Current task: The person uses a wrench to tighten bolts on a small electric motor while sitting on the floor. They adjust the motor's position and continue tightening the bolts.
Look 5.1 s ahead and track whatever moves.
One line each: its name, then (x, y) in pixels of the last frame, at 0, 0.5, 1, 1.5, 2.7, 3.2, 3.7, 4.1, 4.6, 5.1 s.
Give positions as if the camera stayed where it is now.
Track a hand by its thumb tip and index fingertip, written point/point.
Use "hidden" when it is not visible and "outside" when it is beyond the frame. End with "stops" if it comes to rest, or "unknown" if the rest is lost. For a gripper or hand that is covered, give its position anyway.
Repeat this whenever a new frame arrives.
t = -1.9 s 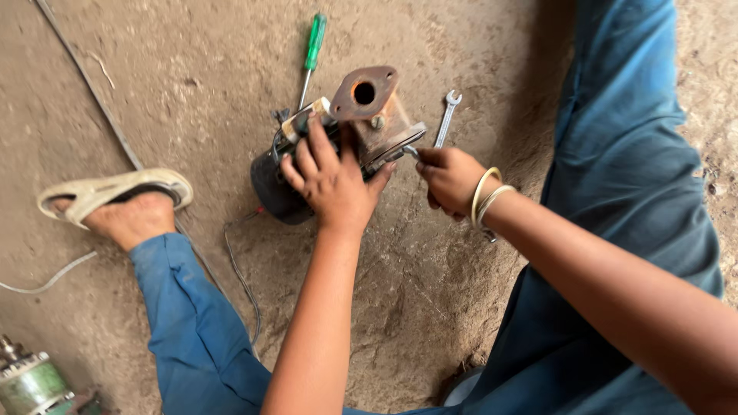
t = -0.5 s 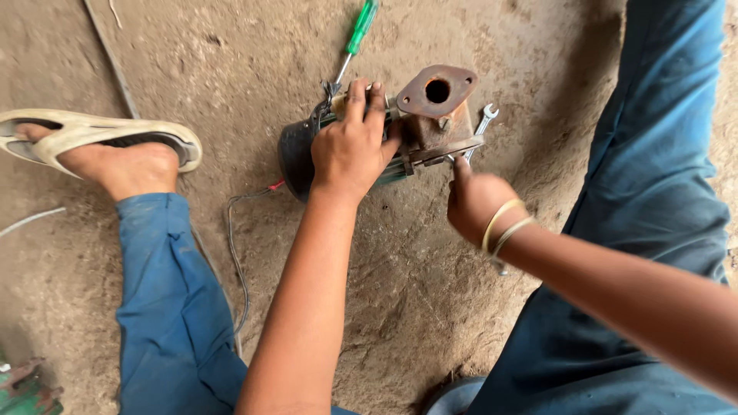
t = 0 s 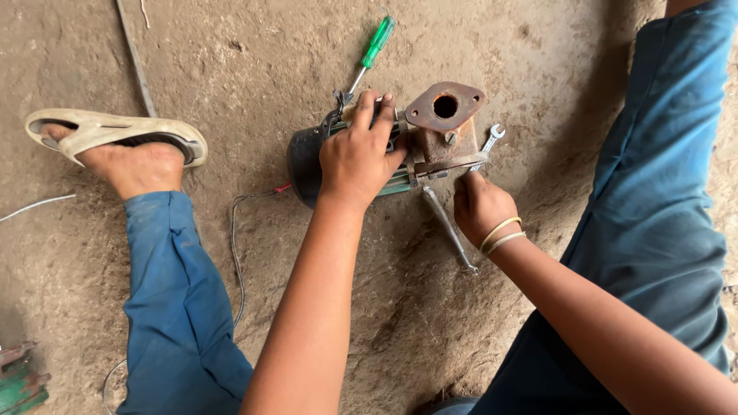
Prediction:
small electric motor with rusty pump housing: (386, 150) (384, 148) (378, 142) (380, 135) (381, 117) (384, 123) (389, 122) (391, 116) (409, 112) (408, 113)
long silver ring wrench: (450, 229) (453, 228) (487, 213) (471, 212) (487, 183) (482, 190) (500, 186) (494, 181) (503, 222) (503, 191)
left hand: (402, 153)/(389, 96) (398, 148)/(386, 93) (397, 141)/(383, 87) (397, 139)/(382, 83) (383, 118)/(388, 54) (384, 125)/(390, 62) (392, 130)/(393, 61) (394, 125)/(397, 47) (404, 125)/(404, 47) (413, 118)/(416, 35)
right hand: (456, 185)/(464, 186) (440, 212)/(454, 207) (459, 182)/(455, 189) (454, 189)/(459, 176) (451, 156)/(459, 169) (472, 155)/(473, 158) (470, 160)/(463, 154) (469, 153)/(471, 147) (466, 195)/(460, 186) (484, 157)/(482, 151)

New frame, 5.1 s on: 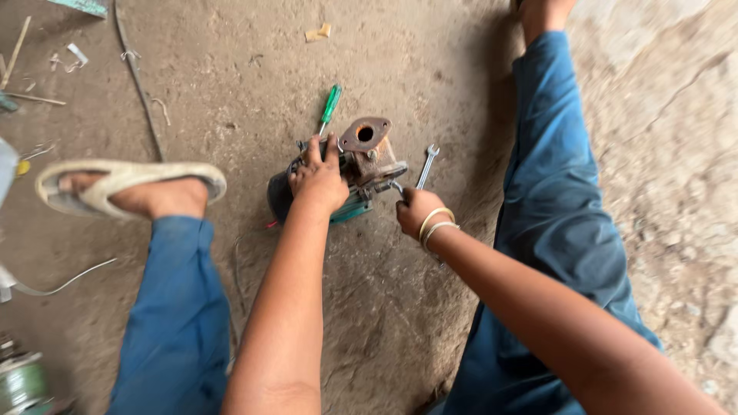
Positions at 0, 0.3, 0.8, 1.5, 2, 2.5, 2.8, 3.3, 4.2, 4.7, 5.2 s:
small electric motor with rusty pump housing: (338, 180) (315, 184) (315, 161) (293, 146) (299, 149) (303, 149) stops
long silver ring wrench: (417, 221) (389, 225) (360, 213) (352, 184) (358, 180) (363, 173) (373, 177) (385, 191) (380, 193) (378, 183) (383, 180)
left hand: (341, 182)/(331, 134) (332, 176)/(326, 130) (343, 142)/(337, 107) (317, 150)/(314, 113) (321, 154)/(315, 114) (318, 156)/(317, 115) (317, 154)/(316, 115) (315, 156)/(311, 112) (317, 156)/(313, 114) stops
right hand: (401, 202)/(403, 200) (390, 196)/(392, 196) (383, 180)/(382, 178) (374, 168)/(379, 182) (374, 169)/(382, 179) (375, 168)/(382, 174) (381, 175)/(386, 183) (389, 193)/(394, 175) (386, 178)/(391, 177) (384, 171)/(386, 164) (390, 171)/(397, 178)

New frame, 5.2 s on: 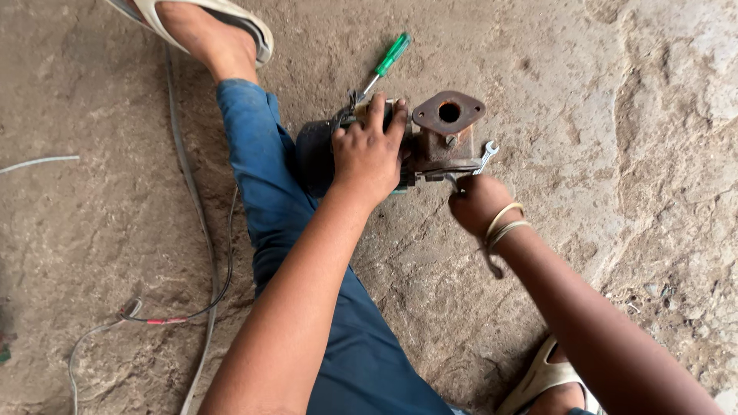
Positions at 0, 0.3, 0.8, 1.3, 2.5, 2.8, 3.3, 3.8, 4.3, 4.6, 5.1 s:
small electric motor with rusty pump housing: (389, 148) (387, 148) (389, 147) (387, 146) (402, 174) stops
long silver ring wrench: (474, 225) (472, 225) (468, 220) (470, 225) (463, 279) stops
left hand: (389, 153)/(402, 107) (388, 152)/(401, 108) (388, 149)/(400, 103) (386, 151)/(400, 104) (461, 366)/(449, 309) (473, 412)/(463, 362) (446, 370)/(485, 328) (195, 72)/(162, 31) outside outside (407, 308)/(421, 321)
right hand: (458, 196)/(460, 204) (451, 196)/(459, 206) (462, 186)/(466, 180) (449, 193)/(454, 193) (453, 185)/(449, 188) (451, 181)/(449, 190) (446, 175)/(449, 172) (374, 335)/(335, 333) (357, 231)/(346, 222) (343, 237)/(338, 236) (403, 256)/(396, 264)

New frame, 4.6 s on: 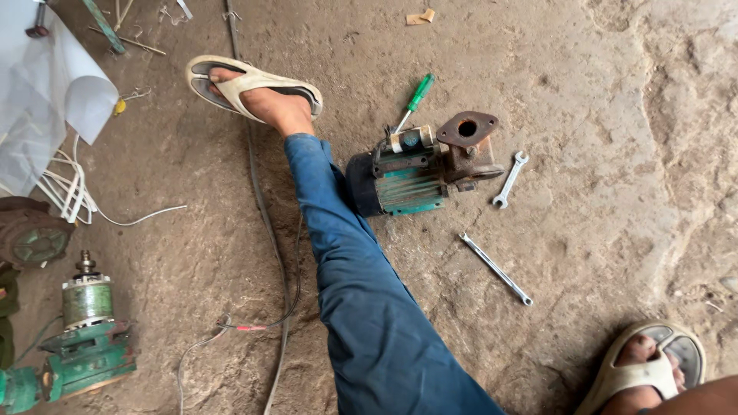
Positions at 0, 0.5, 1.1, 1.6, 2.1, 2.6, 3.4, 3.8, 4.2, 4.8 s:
left hand: (225, 53)/(233, 47) (412, 286)/(427, 300) (439, 263)/(437, 267) (204, 69)/(196, 66) (197, 81)/(193, 77) (199, 82)/(195, 74) (426, 258)/(425, 256) (449, 264)/(445, 265) stops
right hand: (362, 238)/(358, 239) (410, 246)/(406, 256) (455, 183)/(452, 187) (414, 282)/(417, 276) (396, 307)/(400, 306) (421, 242)/(416, 259) (453, 203)/(452, 204) (467, 180)/(466, 183) (462, 182)/(458, 186) (459, 184)/(457, 185)

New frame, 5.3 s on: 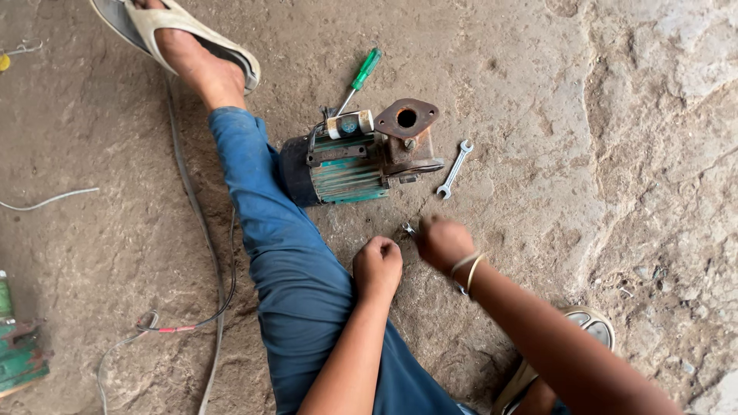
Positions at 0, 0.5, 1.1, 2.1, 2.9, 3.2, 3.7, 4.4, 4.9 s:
long silver ring wrench: (436, 258) (437, 238) (445, 221) (452, 220) (448, 221) (445, 213) (450, 216) (454, 216) (434, 229)
left hand: (394, 243)/(392, 242) (396, 236)/(395, 237) (404, 232)/(404, 235) (409, 233)/(410, 237) (409, 229)/(410, 235) (411, 230)/(411, 235) (413, 232)/(412, 238) (414, 238)/(414, 244) (408, 229)/(405, 230)
right hand: (415, 226)/(426, 224) (421, 219)/(427, 213) (424, 187)/(426, 178) (451, 194)/(453, 187) (426, 193)/(426, 194) (423, 192)/(423, 194) (440, 208)/(436, 201) (435, 196)/(433, 195) (426, 202)/(431, 209)

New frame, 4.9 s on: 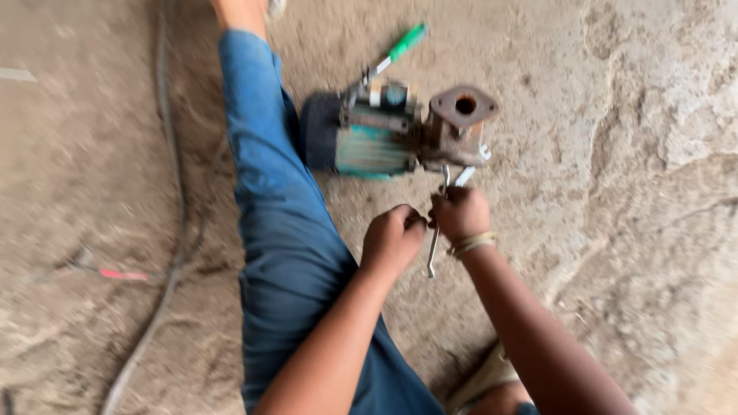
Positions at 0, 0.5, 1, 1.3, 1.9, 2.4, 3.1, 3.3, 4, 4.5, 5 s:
small electric motor with rusty pump housing: (394, 134) (377, 127) (394, 194) (503, 220) (424, 226) (407, 239) (416, 240) (410, 235) (414, 235) (417, 225) (403, 218)
long silver ring wrench: (438, 221) (454, 221) (467, 203) (590, 246) (512, 209) (507, 220) (508, 180) (545, 233) (513, 297) (575, 190) (527, 168)
left hand: (424, 218)/(416, 217) (409, 131)/(399, 116) (426, 200)/(419, 185) (502, 239)/(490, 221) (412, 268)/(415, 245) (369, 265)/(356, 247) (433, 273)/(399, 187) (428, 267)/(395, 185) (433, 265)/(408, 183) (441, 263)/(462, 235) (445, 283)/(438, 280)
right hand: (437, 192)/(438, 199) (460, 186)/(456, 182) (464, 166)/(443, 165) (547, 182)/(544, 184) (435, 188)/(458, 183) (407, 200)/(452, 201) (446, 177)/(471, 172) (502, 219)/(487, 213) (458, 281)/(455, 271) (487, 229)/(479, 205) (458, 224)/(409, 199)

